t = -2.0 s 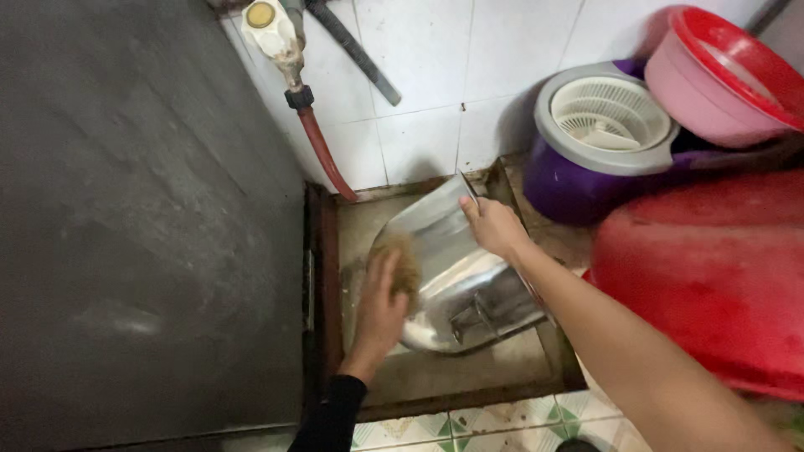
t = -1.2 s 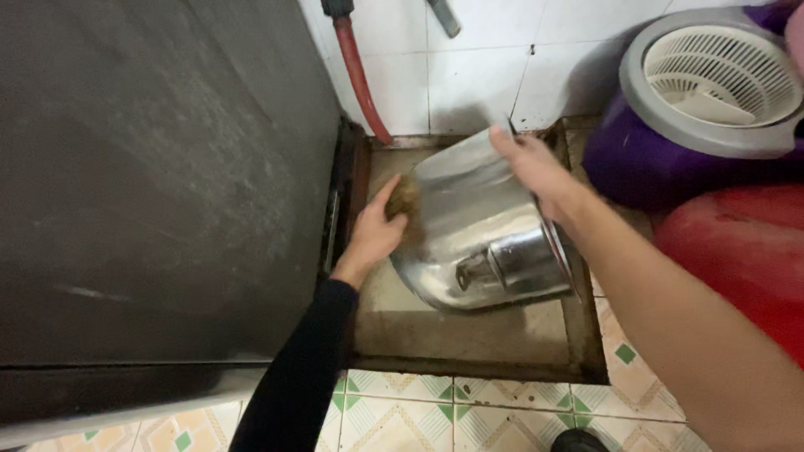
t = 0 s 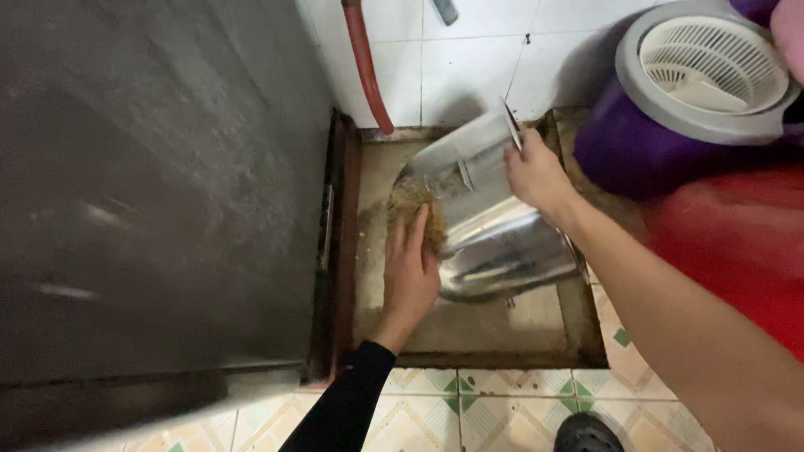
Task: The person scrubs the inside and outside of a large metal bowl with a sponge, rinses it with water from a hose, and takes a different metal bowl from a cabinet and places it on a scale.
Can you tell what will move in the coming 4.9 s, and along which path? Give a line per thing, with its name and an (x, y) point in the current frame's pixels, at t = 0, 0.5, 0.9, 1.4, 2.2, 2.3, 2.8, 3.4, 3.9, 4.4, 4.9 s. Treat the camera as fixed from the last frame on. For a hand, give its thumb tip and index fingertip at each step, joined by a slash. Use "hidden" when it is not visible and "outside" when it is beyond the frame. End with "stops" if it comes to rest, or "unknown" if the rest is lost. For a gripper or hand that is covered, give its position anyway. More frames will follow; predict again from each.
large steel mixing bowl: (484, 211) (480, 199) (496, 219) (487, 235) (491, 207) (493, 209) (486, 197) (482, 212) (499, 220) (479, 213) (476, 198)
brown scrubbing sponge: (417, 216) (405, 197) (396, 242) (492, 122) outside stops
left hand: (428, 253)/(423, 207) (420, 229)/(397, 191) (408, 249)/(382, 226) (464, 164)/(483, 110) (461, 59)/(467, 22) (443, 144)/(436, 125) (355, 201)/(381, 209) (337, 205)/(357, 223) outside outside (393, 137)/(393, 147)
right hand: (505, 146)/(514, 145) (524, 198)/(532, 210) (510, 140)/(517, 150) (473, 165)/(469, 126) (449, 150)/(452, 158) (466, 155)/(467, 160) (609, 143)/(572, 156) (602, 160)/(570, 172) (501, 158)/(500, 181) (464, 166)/(474, 167) (467, 178)/(473, 173)

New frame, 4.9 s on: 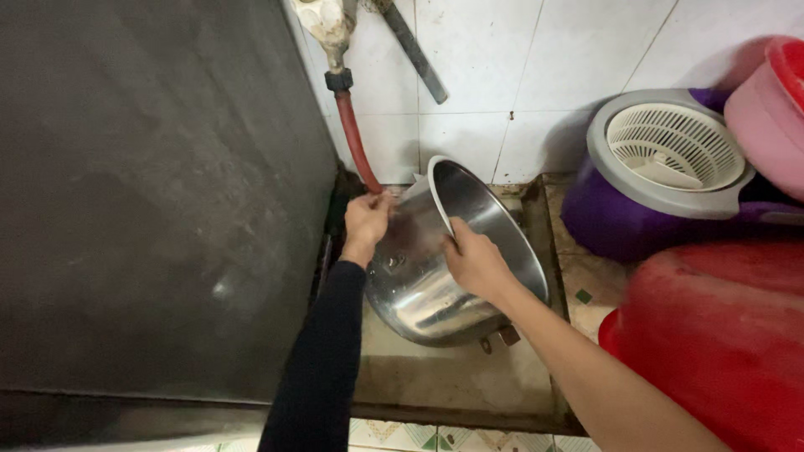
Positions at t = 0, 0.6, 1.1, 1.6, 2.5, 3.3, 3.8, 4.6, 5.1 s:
large steel mixing bowl: (452, 257) (453, 251) (447, 245) (440, 240) (431, 229) (435, 220) (439, 232) (443, 231) (448, 259)
left hand: (386, 197)/(387, 206) (383, 195)/(365, 171) (388, 144)/(395, 165) (377, 161)/(370, 170) (388, 158)/(390, 171) (389, 164)/(392, 179) (383, 167)/(382, 179) (390, 163)/(395, 175) (384, 166)/(375, 169)
right hand: (443, 239)/(450, 235) (444, 231)/(454, 229) (462, 231)/(458, 198) (436, 213)/(441, 184) (463, 259)/(480, 255) (463, 262)/(469, 256) (427, 204)/(436, 160) (458, 252)/(465, 239) (452, 220)/(455, 216)

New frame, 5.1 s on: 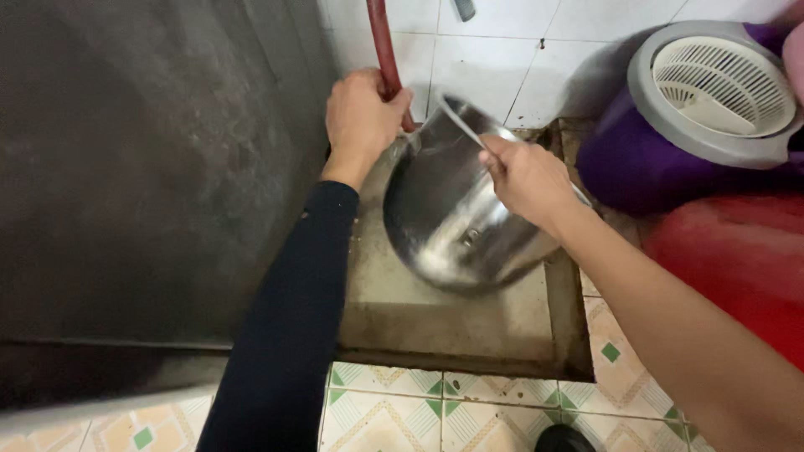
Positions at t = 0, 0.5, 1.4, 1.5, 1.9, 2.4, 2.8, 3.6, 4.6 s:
large steel mixing bowl: (475, 201) (476, 212) (490, 206) (491, 206) (491, 206) (485, 212) (485, 206) (487, 206) (464, 240)
left hand: (410, 87)/(398, 91) (389, 169)/(385, 189) (407, 241)/(411, 254) (414, 256)/(418, 267) (414, 267)/(418, 284) (416, 269)/(424, 288) (422, 277)/(426, 292) (406, 263)/(416, 282) outside
right hand: (484, 156)/(485, 153) (521, 207)/(525, 191) (512, 242)/(501, 267) (499, 254)/(489, 277) (495, 269)/(486, 290) (509, 258)/(503, 278) (502, 278)/(494, 289) (521, 270)/(514, 291) (507, 156)/(516, 175)

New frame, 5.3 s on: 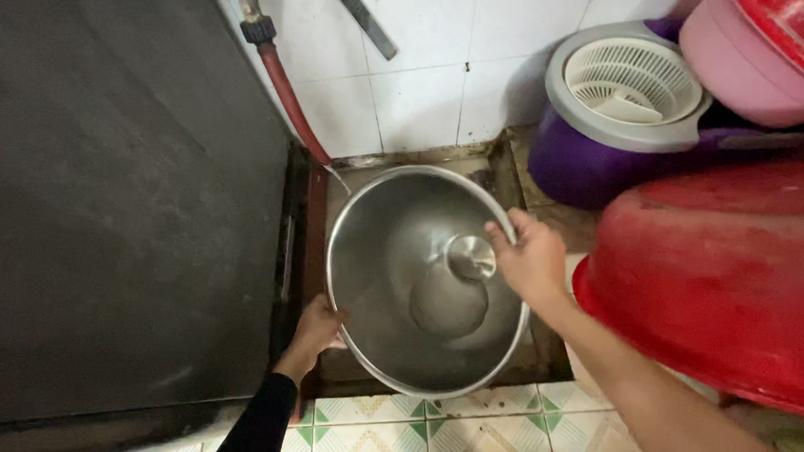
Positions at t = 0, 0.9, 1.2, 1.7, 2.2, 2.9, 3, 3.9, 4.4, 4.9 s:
large steel mixing bowl: (427, 281) (417, 248) (425, 276) (413, 243) (409, 205) (406, 248) (407, 269) (418, 320) (408, 322) (408, 322)
left hand: (345, 311)/(342, 303) (314, 246)/(316, 257) (318, 266)/(316, 278) (339, 209)/(331, 221) (395, 258)/(395, 259) (381, 370)/(383, 365) (379, 406)/(382, 400) outside/(368, 442) (383, 117)/(421, 95) unknown
right hand: (488, 225)/(499, 231) (521, 190)/(515, 218) (519, 201)/(523, 226) (497, 247)/(508, 258) (485, 257)/(473, 256) (502, 273)/(497, 278) (500, 288)/(501, 292) (505, 243)/(510, 250) (464, 87)/(427, 94) outside

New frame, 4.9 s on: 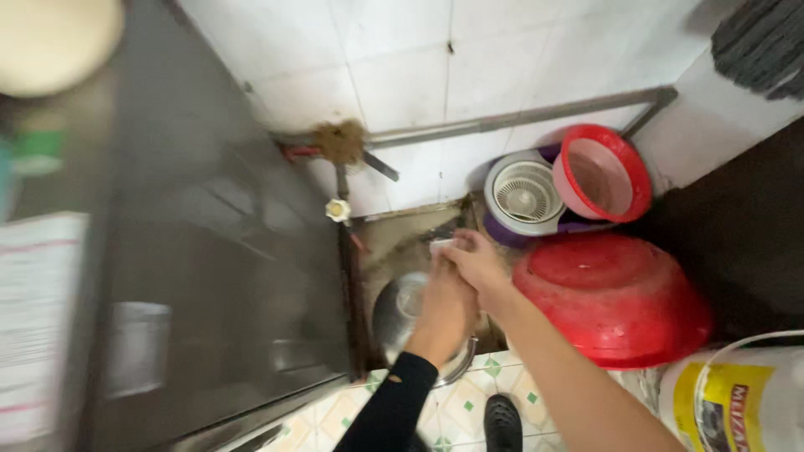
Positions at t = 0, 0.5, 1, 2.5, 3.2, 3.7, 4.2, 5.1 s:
left hand: (473, 290)/(473, 255) (383, 432)/(388, 410) unknown
right hand: (444, 245)/(451, 232) (367, 328)/(374, 327) unknown

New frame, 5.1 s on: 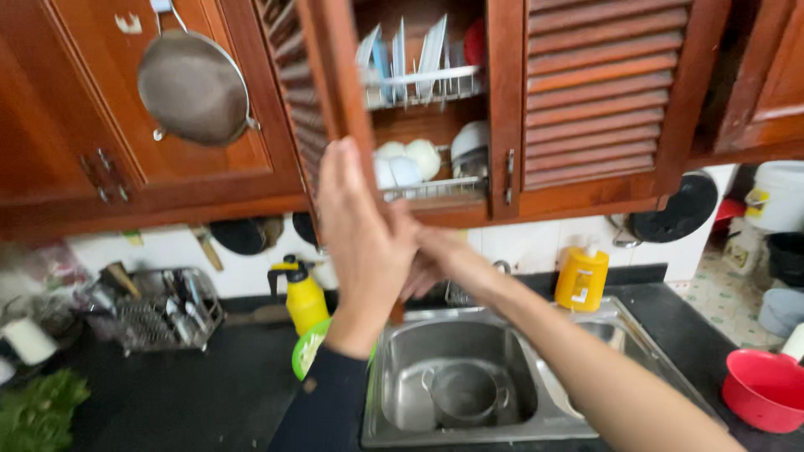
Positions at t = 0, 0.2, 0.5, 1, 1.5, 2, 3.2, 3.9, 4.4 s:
louvered wooden cabinet door: (314, 100) (242, 72) (157, 71) (248, 16) stops
louvered wooden cabinet door: (601, 98) (601, 98) (601, 98) (601, 98) (601, 98) outside outside (616, 9) (616, 9)
left hand: (399, 200)/(346, 140) (293, 226)/(218, 165) (233, 195)/(117, 153) outside outside outside outside outside outside
right hand: (416, 223)/(395, 258) (361, 223)/(351, 211) (399, 93)/(410, 57) (454, 12)/outside outside outside (531, 8)/outside outside (449, 10)/(452, 1)

